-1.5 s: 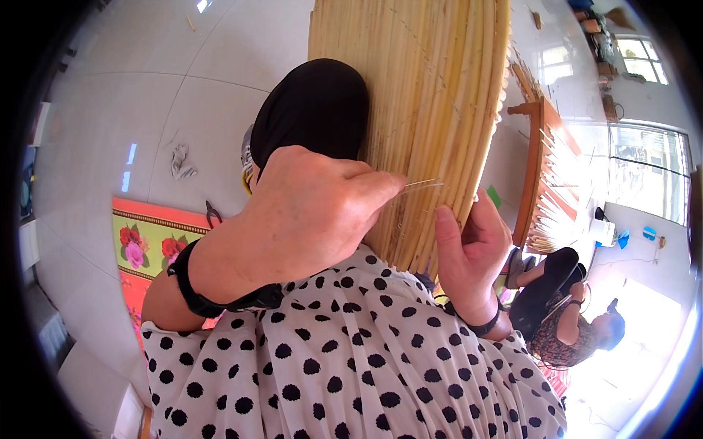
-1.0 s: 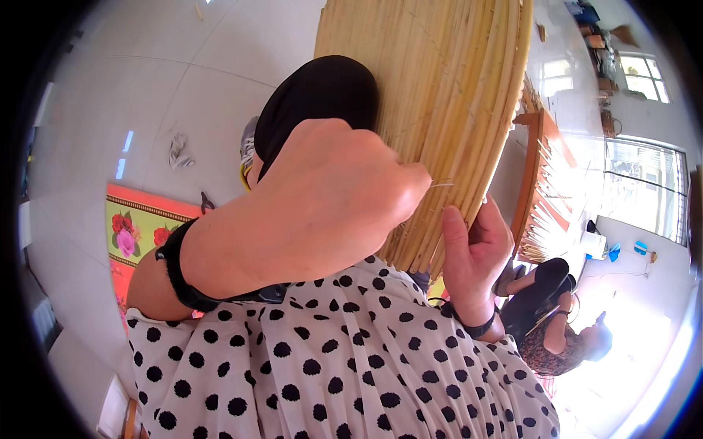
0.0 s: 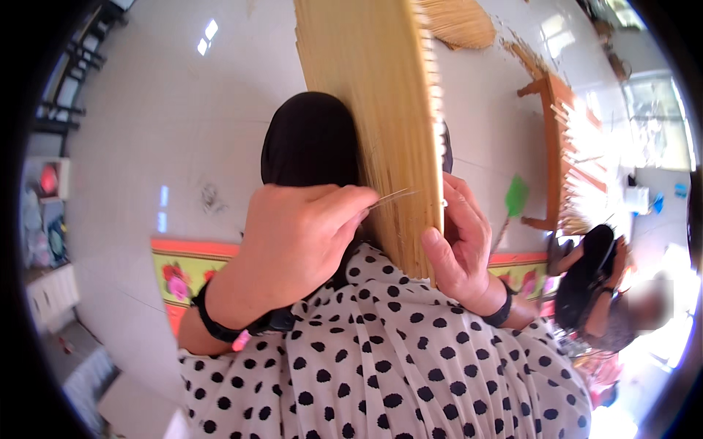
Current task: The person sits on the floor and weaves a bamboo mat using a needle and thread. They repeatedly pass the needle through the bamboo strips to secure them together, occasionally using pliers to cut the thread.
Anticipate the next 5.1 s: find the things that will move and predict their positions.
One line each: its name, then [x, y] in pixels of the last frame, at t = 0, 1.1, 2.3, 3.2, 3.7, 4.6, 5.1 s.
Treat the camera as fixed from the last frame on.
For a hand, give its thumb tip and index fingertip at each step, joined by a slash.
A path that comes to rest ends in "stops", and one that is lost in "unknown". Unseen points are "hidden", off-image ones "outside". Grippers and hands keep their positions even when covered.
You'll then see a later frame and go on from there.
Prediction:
round woven bamboo mat: [384, 104] [370, 71] [365, 80] [380, 72] [359, 45] [322, 97] [355, 120]
left hand: [351, 210]/[368, 198] [315, 214]/[325, 204] [345, 202]/[344, 171] [402, 168]/[350, 110] [281, 36]/outside [313, 9]/[359, 24] [400, 6]/outside
right hand: [424, 229]/[429, 175] [408, 220]/[396, 165] [401, 223]/[401, 173] [395, 189]/[388, 137] [364, 119]/[352, 74] [364, 55]/[378, 50] [414, 84]/[432, 97]

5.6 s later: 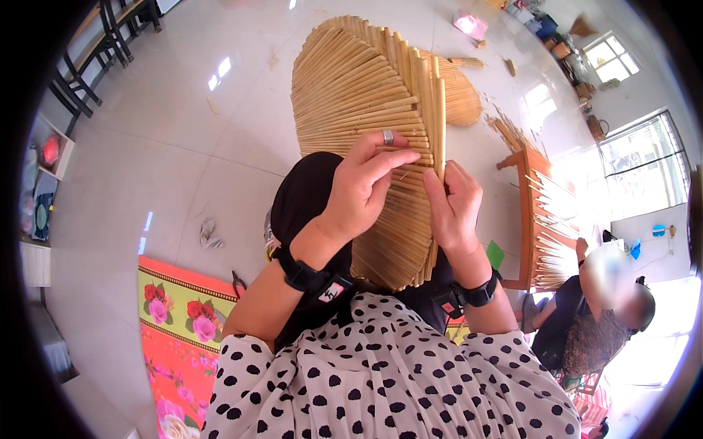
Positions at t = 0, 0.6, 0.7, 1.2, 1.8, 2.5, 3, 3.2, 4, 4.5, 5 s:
round woven bamboo mat: [365, 126] [382, 122] [381, 122] [393, 136] [403, 150] [396, 135] [398, 136] [399, 137] [397, 132] [397, 130] [404, 136]
dark-handled pliers: [238, 285] [238, 285] [238, 285] [238, 285] [244, 288] [398, 199] [412, 200] [411, 202] [419, 191] [392, 205] [325, 243]
left hand: [389, 167]/[414, 155] [422, 172]/[424, 153] [424, 170]/[425, 151] [206, 210]/[202, 204] [254, 296]/[249, 293] [397, 227]/[383, 224] [411, 225]/[407, 215] [410, 226]/[408, 214] [417, 217]/[418, 202] [397, 230]/[394, 223] [308, 270]/[298, 269]
right hand: [426, 174]/[436, 185] [442, 161]/[448, 181] [442, 161]/[449, 181] [480, 151]/[470, 173] [466, 172]/[474, 195] [449, 164]/[456, 182] [449, 163]/[455, 183] [448, 162]/[456, 185] [446, 164]/[455, 184] [432, 169]/[444, 192] [443, 160]/[456, 187]

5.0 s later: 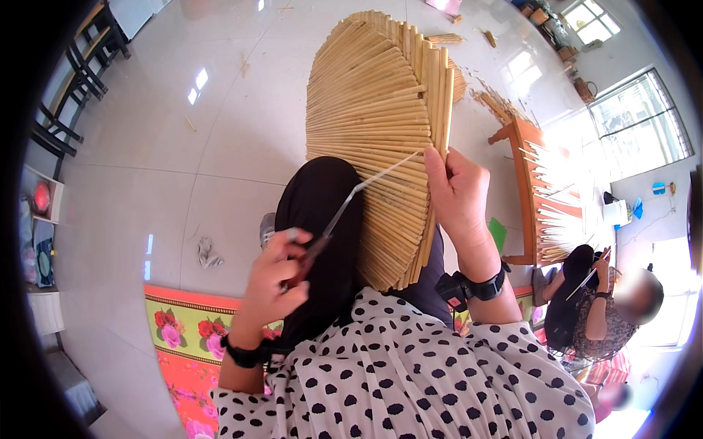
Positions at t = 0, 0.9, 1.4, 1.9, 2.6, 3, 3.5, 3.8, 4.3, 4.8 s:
needle with white thread: [351, 198] [392, 180] [416, 165] [402, 224] [397, 168] [397, 207] [398, 189] [386, 184] [389, 186] [379, 184]
left hand: [302, 282]/[291, 283] [318, 187]/[320, 166] [400, 168]/[400, 165] [254, 238]/[258, 246] [407, 174]/[397, 163] [394, 185]/[395, 193] [389, 166]/[397, 176] [374, 158]/[386, 168] [376, 160]/[387, 170] [369, 162]/[378, 170]
right hand: [425, 151]/[442, 177] [428, 165]/[445, 188] [424, 164]/[440, 184] [424, 164]/[440, 186] [427, 161]/[441, 182] [421, 166]/[437, 186] [417, 174]/[435, 193] [416, 177]/[436, 192] [423, 172]/[434, 189] [413, 180]/[429, 188]

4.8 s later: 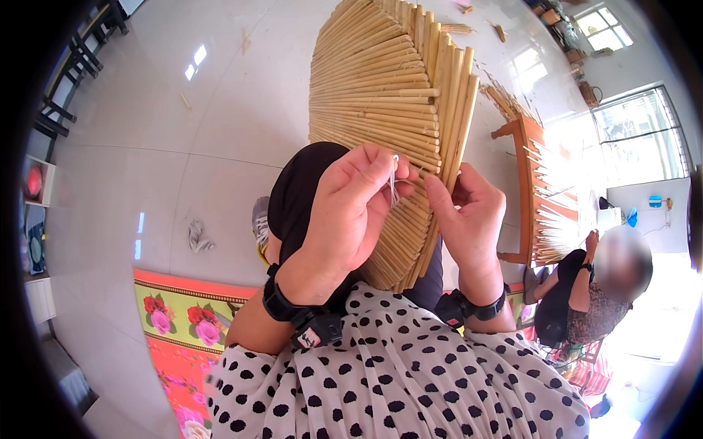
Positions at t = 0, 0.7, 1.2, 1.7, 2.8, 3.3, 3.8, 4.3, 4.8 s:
round woven bamboo mat: [387, 112] [386, 113] [389, 132] [388, 141] [399, 137] [399, 129] stops
needle with white thread: [394, 181] [393, 185] [344, 199] [348, 200] [319, 184] [328, 213] [344, 262] [414, 188] [403, 198]
left hand: [385, 156]/[394, 166] [386, 162]/[397, 171] [298, 174]/[299, 162] [327, 223]/[335, 218] unknown
right hand: [427, 177]/[442, 187] [431, 169]/[445, 190] [433, 167]/[449, 188] [432, 165]/[449, 186] [429, 170]/[447, 191] [430, 171]/[451, 191] [433, 175]/[448, 188] [441, 175]/[452, 188] [444, 175]/[453, 190]

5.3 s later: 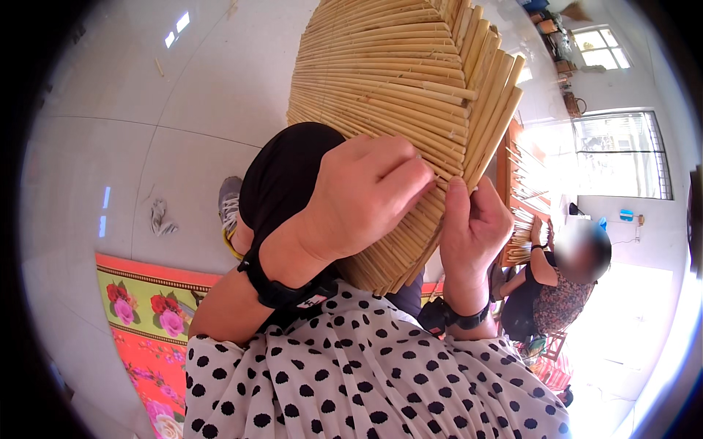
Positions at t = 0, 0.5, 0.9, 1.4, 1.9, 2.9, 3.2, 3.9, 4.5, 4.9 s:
needle with white thread: [435, 179] [436, 174] [433, 175] [441, 176] [436, 175] [421, 178] [425, 177] stops
left hand: [415, 179]/[417, 176] [420, 176]/[419, 171] [420, 171]/[418, 160] [426, 179]/[433, 163] [418, 173]/[426, 162] [384, 193]/[396, 178] [388, 195]/[399, 183] unknown

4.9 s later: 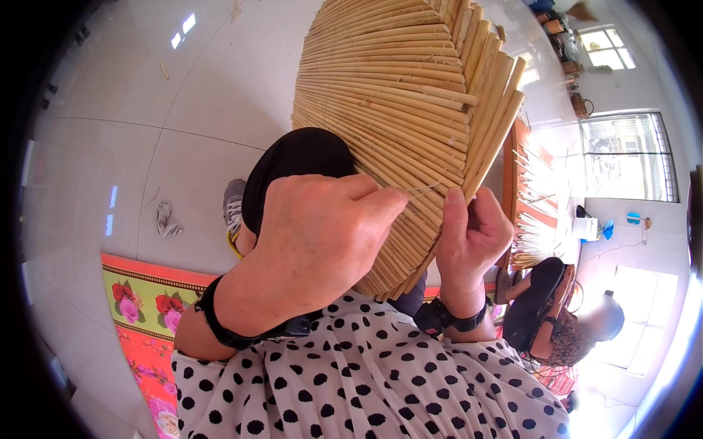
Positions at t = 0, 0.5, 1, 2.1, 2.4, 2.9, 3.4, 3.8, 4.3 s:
round woven bamboo mat: [398, 120] [399, 120] [407, 112] [406, 100] [401, 99] [386, 96] [343, 99] stops
needle with white thread: [424, 190] [430, 187] [423, 186] [335, 224] hidden hidden hidden hidden hidden
left hand: [385, 211]/[393, 202] [384, 207]/[393, 200] [383, 191]/[392, 185] [322, 214]/[336, 200] [313, 229]/[324, 212] [269, 234]/[293, 218] [237, 258]/[261, 234] [230, 262]/[254, 234] [230, 263]/[250, 241]

